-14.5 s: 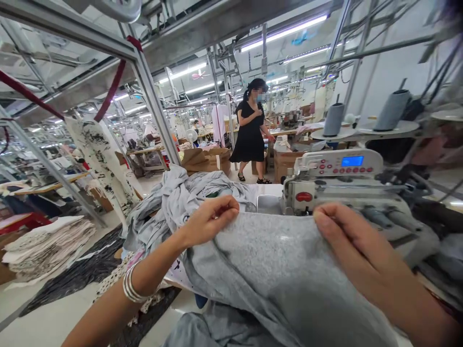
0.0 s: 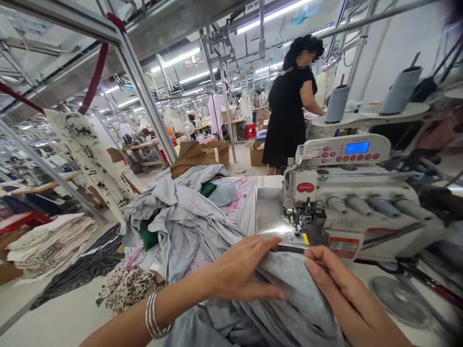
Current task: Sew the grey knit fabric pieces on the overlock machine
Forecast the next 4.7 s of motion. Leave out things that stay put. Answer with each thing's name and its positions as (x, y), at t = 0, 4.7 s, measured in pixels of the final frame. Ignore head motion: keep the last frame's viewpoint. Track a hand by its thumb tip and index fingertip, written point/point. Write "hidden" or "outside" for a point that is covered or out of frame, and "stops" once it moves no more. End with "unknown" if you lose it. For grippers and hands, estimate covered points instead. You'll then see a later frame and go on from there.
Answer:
grey knit garment piece: (246, 284) (275, 248)
left hand: (281, 296)/(282, 256) (262, 273)/(252, 245)

